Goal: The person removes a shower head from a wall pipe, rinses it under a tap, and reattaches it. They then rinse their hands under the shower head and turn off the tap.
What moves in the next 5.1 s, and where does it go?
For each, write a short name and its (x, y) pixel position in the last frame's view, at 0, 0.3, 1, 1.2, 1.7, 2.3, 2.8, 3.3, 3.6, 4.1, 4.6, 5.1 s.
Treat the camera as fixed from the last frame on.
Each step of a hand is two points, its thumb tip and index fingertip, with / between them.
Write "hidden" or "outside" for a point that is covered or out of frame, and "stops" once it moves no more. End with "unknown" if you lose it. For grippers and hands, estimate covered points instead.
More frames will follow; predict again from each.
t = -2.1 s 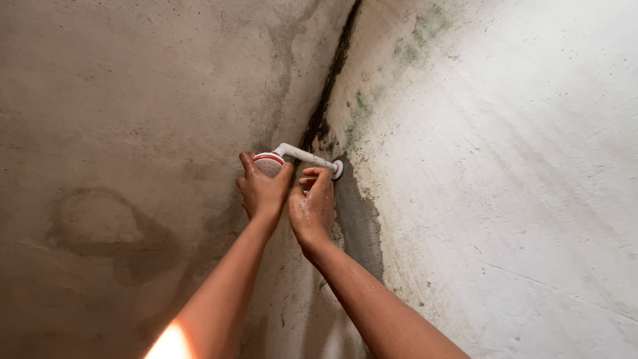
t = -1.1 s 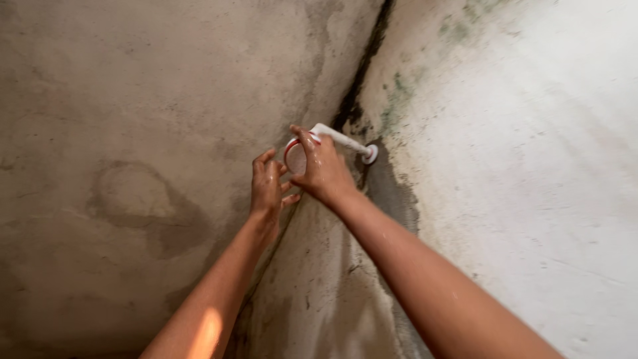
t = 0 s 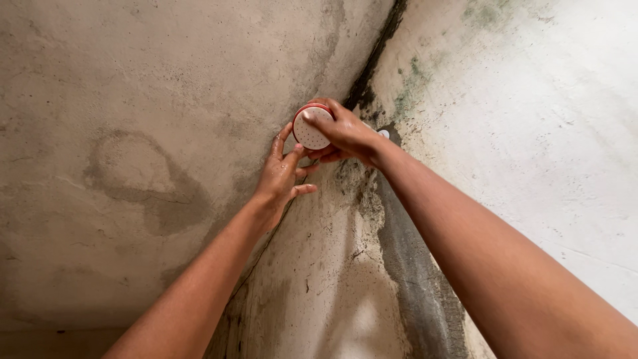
white shower head with red trim: (314, 125) (317, 125) (320, 138) (325, 144) stops
left hand: (299, 145)/(287, 123) (315, 143)/(299, 92) (319, 168)/(299, 129) (330, 186)/(305, 158) (406, 354)/outside outside outside outside outside outside outside outside
right hand: (305, 120)/(314, 110) (318, 146)/(315, 99) (326, 159)/(328, 110) (348, 194)/(354, 181) outside outside outside outside outside outside outside outside

